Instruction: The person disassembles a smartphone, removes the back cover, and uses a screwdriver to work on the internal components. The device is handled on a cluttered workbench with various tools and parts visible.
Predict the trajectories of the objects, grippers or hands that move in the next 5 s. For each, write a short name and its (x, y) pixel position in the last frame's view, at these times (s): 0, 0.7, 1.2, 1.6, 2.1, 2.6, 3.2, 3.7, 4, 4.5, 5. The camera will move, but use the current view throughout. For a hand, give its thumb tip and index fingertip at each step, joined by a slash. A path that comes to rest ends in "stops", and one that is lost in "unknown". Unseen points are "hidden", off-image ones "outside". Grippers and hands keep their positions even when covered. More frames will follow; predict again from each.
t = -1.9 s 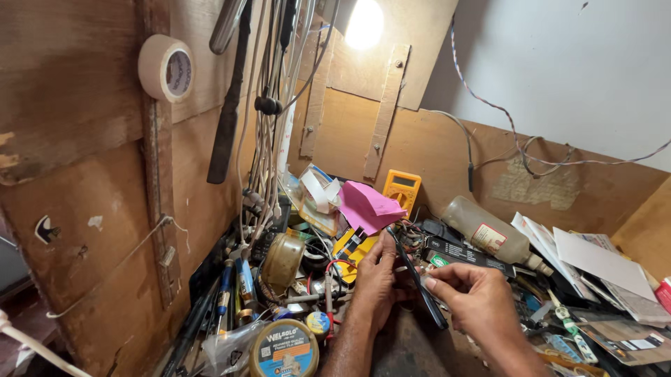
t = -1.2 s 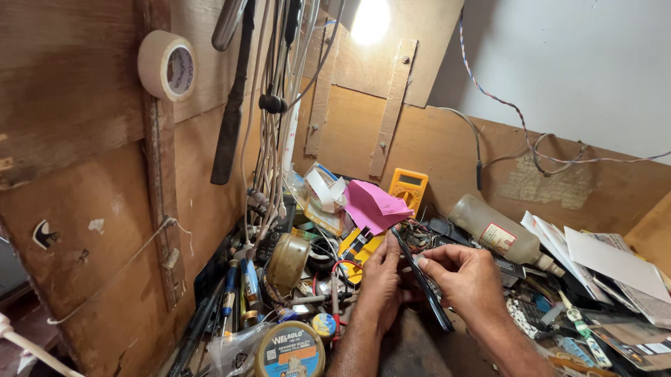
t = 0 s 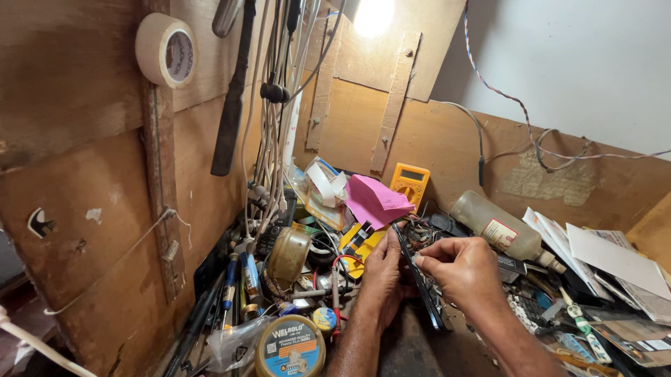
smartphone body: (416, 275) (416, 274) (411, 257) (424, 275) (425, 276) (424, 275) (431, 279) (449, 271) (448, 267) (434, 272) (444, 275)
black phone back cover: (420, 280) (419, 276) (413, 257) (430, 280) (429, 279) (427, 277) (435, 281) (451, 271) (450, 267) (437, 273) (447, 278)
left hand: (390, 231)/(412, 233) (394, 231)/(410, 226) (394, 231)/(410, 228) (400, 229)/(415, 231) (406, 230)/(405, 225) (405, 229)/(402, 223) (419, 230)/(409, 223) (414, 225)/(435, 228) (417, 244)/(461, 248) (411, 247)/(441, 263) (439, 251)/(436, 239)
right hand: (418, 259)/(420, 262) (420, 261)/(419, 255) (420, 265)/(421, 259) (477, 280)/(476, 279) (443, 317)/(461, 292) (439, 328)/(446, 296) (453, 320)/(458, 299) (494, 315)/(475, 308) (492, 316)/(470, 308) (462, 321)/(471, 300) (464, 325)/(471, 297)

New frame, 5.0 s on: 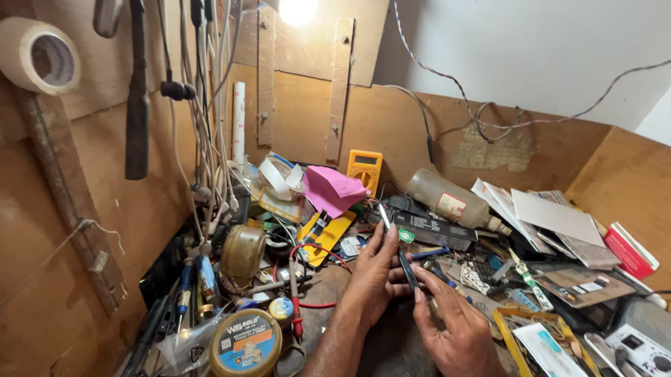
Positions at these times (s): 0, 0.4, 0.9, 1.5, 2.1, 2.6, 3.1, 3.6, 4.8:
smartphone body: (398, 251) (403, 249) (406, 249) (418, 248) (430, 257) (428, 260) (424, 258) (423, 259) (413, 248)
black phone back cover: (402, 253) (406, 251) (409, 251) (421, 249) (435, 257) (434, 261) (432, 258) (431, 259) (418, 249)
left hand: (392, 230)/(392, 219) (410, 251)/(394, 223) (414, 260)/(392, 228) (428, 269)/(395, 226) (440, 278)/(405, 224) (441, 278)/(408, 224) (438, 273)/(409, 225) (437, 271)/(412, 223) (424, 264)/(396, 228)
right hand: (418, 295)/(421, 268) (421, 298)/(434, 257) (427, 294)/(438, 257) (450, 275)/(452, 253) (430, 230)/(431, 219) (427, 225)/(428, 207) (420, 218)/(414, 207) (417, 218)/(413, 209) (437, 246)/(434, 251)

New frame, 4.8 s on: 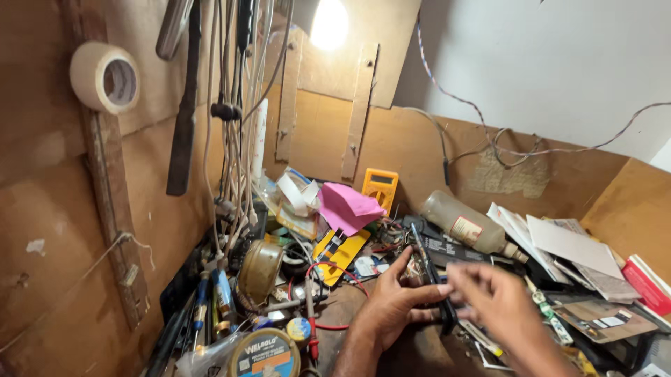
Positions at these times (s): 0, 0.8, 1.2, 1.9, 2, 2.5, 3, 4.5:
smartphone body: (430, 272) (425, 268) (429, 276) (422, 275) (422, 275) (423, 279) (417, 286) (408, 283)
black phone back cover: (434, 273) (431, 270) (440, 278) (443, 284) (445, 284) (449, 286) (457, 287) (488, 309)
left hand: (442, 290)/(411, 250) (440, 293)/(419, 250) (441, 297)/(424, 252) (436, 295)/(422, 250) (433, 296)/(424, 250) (427, 291)/(431, 253) (394, 252)/(427, 262) (397, 263)/(415, 264)
right hand: (454, 271)/(449, 275) (441, 309)/(440, 292) (450, 312)/(444, 293) (459, 308)/(446, 295) (460, 307)/(448, 294) (467, 309)/(452, 296) (477, 310)/(459, 303) (541, 323)/(475, 308)

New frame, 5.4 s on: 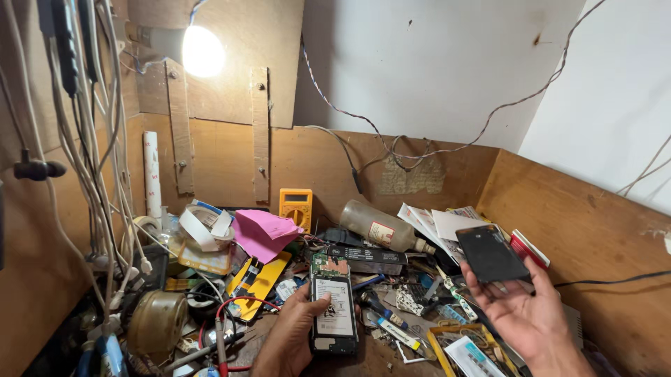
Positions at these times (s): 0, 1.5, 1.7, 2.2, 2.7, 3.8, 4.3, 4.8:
black phone back cover: (492, 253) (483, 276) stops
right hand: (525, 257)/(482, 263) (541, 283)/(494, 307) (540, 288)/(495, 315) (432, 300)/(417, 296) (374, 286)/(370, 279) (364, 305)/(364, 298) stops

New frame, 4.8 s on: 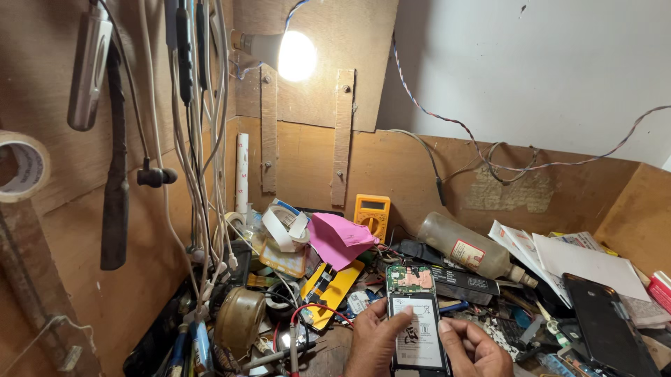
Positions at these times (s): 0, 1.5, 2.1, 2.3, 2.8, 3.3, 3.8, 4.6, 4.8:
smartphone body: (415, 325) (417, 323) (406, 310) (405, 308) (404, 307) (401, 304) (408, 296) (432, 336) (424, 360)
left hand: (410, 311)/(411, 303) (360, 283)/(412, 294) (342, 276)/(396, 278) (340, 275)/(395, 277) (340, 274)/(394, 275) (339, 274)/(390, 273) (347, 270)/(400, 269) (450, 358)/(439, 271) outside/(429, 311)
right hand: (445, 327)/(440, 324) (492, 304)/(445, 324) (479, 304)/(441, 318) (477, 305)/(439, 319) (460, 308)/(439, 317) (465, 311)/(438, 315) (449, 322)/(433, 311) (467, 315)/(443, 312) (450, 319)/(429, 318)

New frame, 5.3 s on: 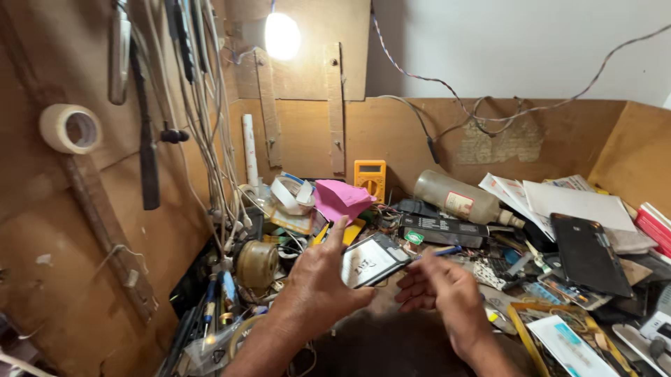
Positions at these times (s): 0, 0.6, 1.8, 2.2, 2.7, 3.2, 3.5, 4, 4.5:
smartphone body: (367, 263) (350, 269) (398, 301) (395, 297) (398, 296) (392, 291) (386, 281) (366, 267) (364, 280)
white paper sheet: (578, 204) (578, 204) (578, 204) (578, 204) (578, 204) (578, 204) (607, 207) (571, 173) (618, 168)
left hand: (371, 291)/(342, 211) (347, 296)/(322, 215) (399, 329)/(362, 252) (398, 326)/(357, 252) (399, 323)/(360, 251) (379, 310)/(356, 243) (385, 310)/(356, 234) (370, 295)/(336, 219) (366, 307)/(334, 231)
right hand: (428, 257)/(411, 273) (387, 274)/(376, 264) (451, 254)/(447, 252) (445, 255)/(442, 252) (441, 257)/(439, 259) (529, 192)/(533, 194) (529, 206)/(549, 204) (569, 182)/(576, 187) (639, 173)/(638, 180)

